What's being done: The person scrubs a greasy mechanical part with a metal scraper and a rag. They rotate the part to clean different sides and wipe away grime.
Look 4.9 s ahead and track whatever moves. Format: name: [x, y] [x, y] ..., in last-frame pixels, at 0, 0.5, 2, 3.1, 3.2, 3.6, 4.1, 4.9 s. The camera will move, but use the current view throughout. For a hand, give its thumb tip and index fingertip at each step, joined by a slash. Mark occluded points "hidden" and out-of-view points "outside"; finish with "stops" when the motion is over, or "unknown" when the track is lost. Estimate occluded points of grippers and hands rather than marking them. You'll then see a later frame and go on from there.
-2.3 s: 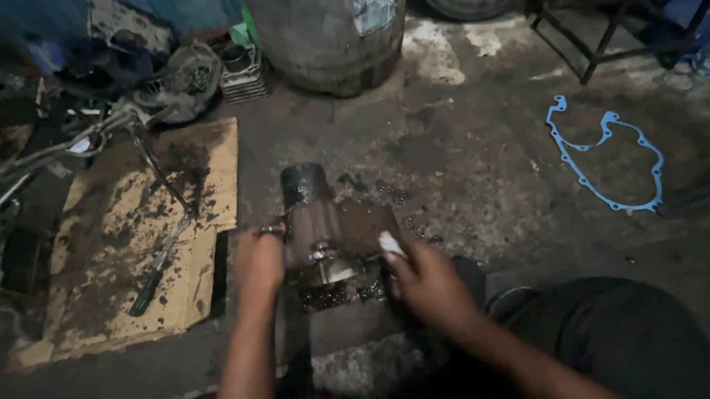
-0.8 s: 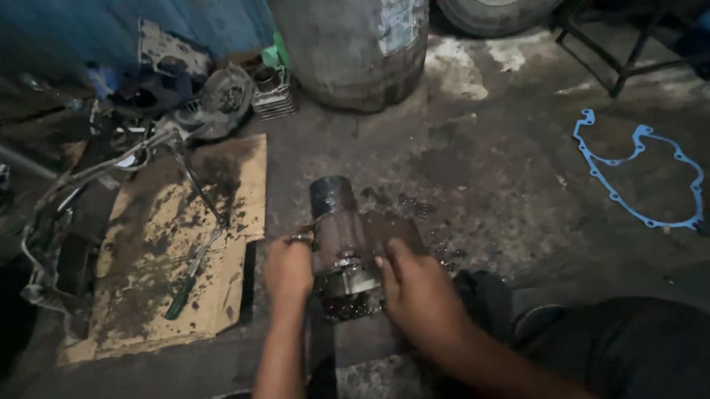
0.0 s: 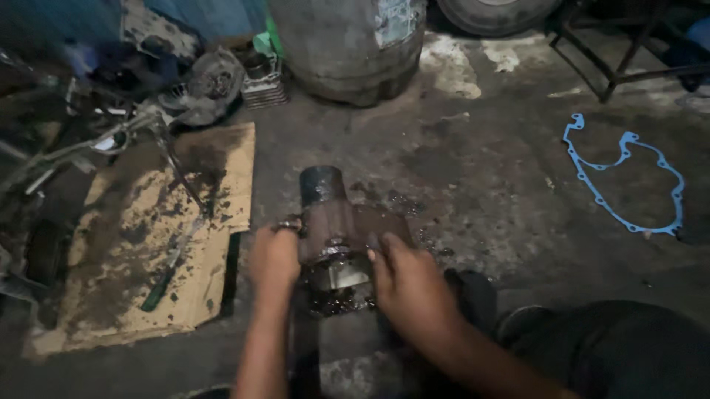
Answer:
small metal scraper: [372, 247] [356, 280] [477, 211] [419, 235] [413, 221] [412, 225] [423, 246] [383, 269]
left hand: [291, 223]/[283, 230] [292, 224]/[290, 224] [282, 222]/[273, 203] [288, 205]/[292, 223] [291, 207]/[293, 226] [292, 208]/[293, 226] [293, 208]/[296, 235] [285, 216]/[283, 237]
right hand: [372, 254]/[378, 243] [363, 300]/[354, 300] [479, 221]/[481, 200] [431, 244]/[432, 231] [424, 227]/[424, 211] [424, 233]/[421, 227] [439, 258]/[432, 252] [401, 296]/[388, 282]

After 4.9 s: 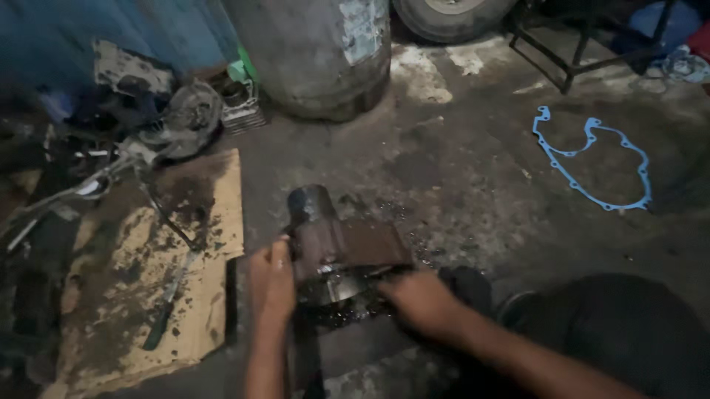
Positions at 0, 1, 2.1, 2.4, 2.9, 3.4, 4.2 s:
small metal scraper: [379, 279] [400, 244] [400, 245] [398, 246] [382, 228] [396, 252] [395, 246]
left hand: [282, 237]/[281, 257] [284, 234]/[289, 250] [284, 229]/[284, 247] [282, 229]/[281, 241] [284, 238]/[284, 258] [282, 232]/[281, 252] [287, 230]/[284, 242]
right hand: [399, 304]/[385, 292] [425, 265]/[408, 241] [419, 276]/[410, 255] [420, 286]/[408, 258] [400, 248]/[395, 238] [418, 285]/[402, 259] [422, 275]/[407, 246]

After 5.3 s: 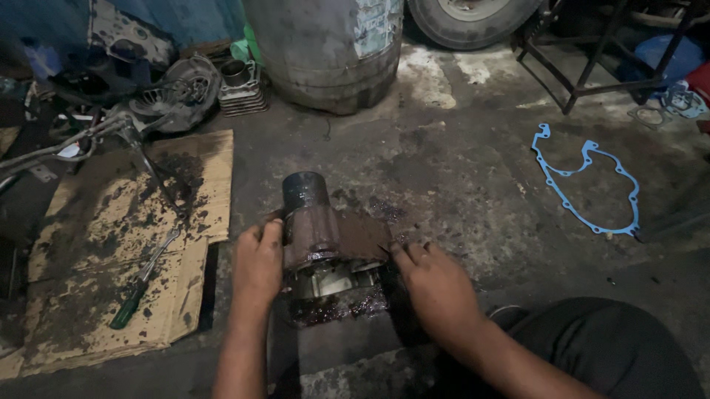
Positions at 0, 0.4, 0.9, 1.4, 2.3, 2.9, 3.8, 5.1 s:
small metal scraper: [387, 245] [382, 248] [390, 242] [388, 244] [383, 248] [384, 247] [383, 246] [379, 231]
left hand: [274, 221]/[272, 223] [273, 220]/[273, 238] [275, 221]/[275, 236] [276, 218]/[274, 229] [276, 219]/[277, 224] [276, 218]/[273, 237] [276, 218]/[276, 219] [276, 230]/[275, 228]
right hand: [415, 279]/[398, 247] [412, 280]/[394, 250] [414, 268]/[402, 237] [417, 272]/[401, 243] [416, 280]/[396, 245] [410, 283]/[394, 244] [411, 287]/[391, 241] [402, 260]/[389, 229]

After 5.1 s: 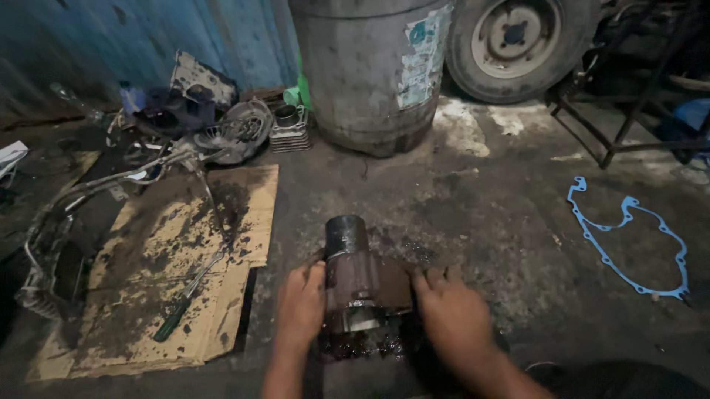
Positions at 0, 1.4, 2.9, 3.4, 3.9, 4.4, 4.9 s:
small metal scraper: [410, 272] [445, 305] [443, 310] [447, 308] [439, 310] [444, 319] [443, 330]
left hand: [316, 263]/[313, 261] [315, 263]/[313, 274] [310, 269]/[316, 266] [314, 264]/[316, 274] [309, 270]/[308, 281] [310, 269]/[305, 280] [310, 264]/[308, 271]
right hand: [431, 302]/[420, 270] [449, 316]/[450, 302] [445, 316]/[452, 302] [453, 316]/[456, 298] [443, 318]/[443, 304] [451, 325]/[457, 306] [445, 333]/[448, 309]

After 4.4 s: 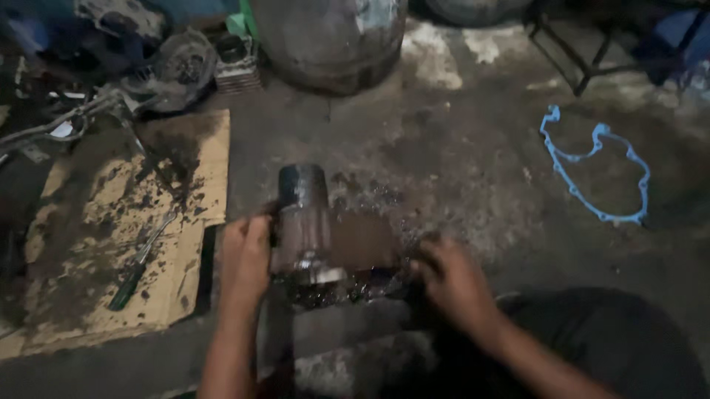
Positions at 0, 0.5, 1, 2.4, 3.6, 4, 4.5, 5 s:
greasy metal housing with cylindrical neck: [325, 235] [322, 235] [328, 230] [327, 234] [317, 261] [319, 262] [325, 260] [314, 261]
small metal scraper: [410, 259] [408, 271] [397, 225] [414, 229] [376, 239] [395, 235] [398, 244] [399, 259]
left hand: [261, 219]/[261, 229] [260, 213]/[262, 220] [268, 217]/[270, 232] [264, 218]/[254, 220] [261, 217]/[261, 227] [265, 217]/[263, 251] [266, 229]/[264, 242] [249, 239]/[241, 247]
right hand: [418, 265]/[424, 245] [410, 274]/[413, 250] [404, 234]/[407, 218] [405, 238]/[409, 237] [388, 245]/[390, 236] [399, 229]/[401, 219] [399, 250]/[398, 244] [399, 265]/[402, 252]

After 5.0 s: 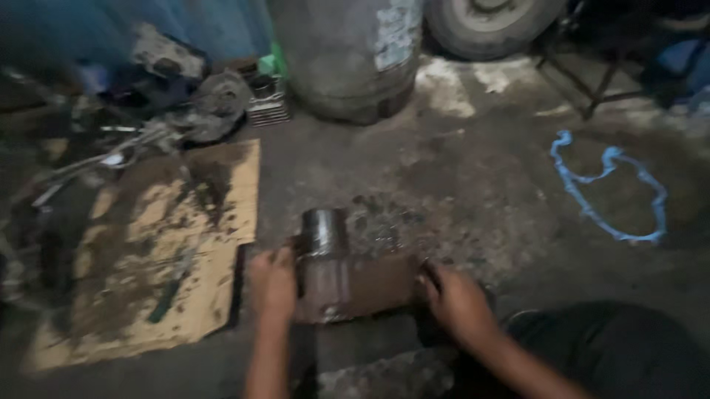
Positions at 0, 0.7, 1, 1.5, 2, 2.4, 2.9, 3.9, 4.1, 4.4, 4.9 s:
greasy metal housing with cylindrical neck: [344, 275] [351, 264] [351, 268] [353, 264] [347, 267] [354, 262] [356, 262] [355, 252] [356, 254] [350, 251] [355, 245]
small metal scraper: [423, 273] [413, 268] [405, 282] [422, 263] [374, 261] [383, 242] [406, 240] [412, 274] [432, 269] [423, 285] [420, 274]
left hand: [288, 252]/[279, 260] [297, 241]/[297, 249] [295, 239]/[292, 245] [300, 239]/[300, 250] [302, 240]/[305, 245] [305, 240]/[305, 254] [301, 236]/[304, 234] [300, 225]/[304, 224] [299, 227]/[303, 226] [294, 220]/[292, 225] [300, 218]/[299, 230]
right hand: [423, 278]/[425, 266] [416, 278]/[419, 269] [408, 289]/[412, 283] [430, 267]/[424, 257] [411, 296]/[386, 261] [407, 256]/[395, 240] [422, 240]/[420, 250] [418, 289]/[420, 282] [431, 283]/[433, 278] [425, 285]/[430, 283] [429, 289]/[437, 286]

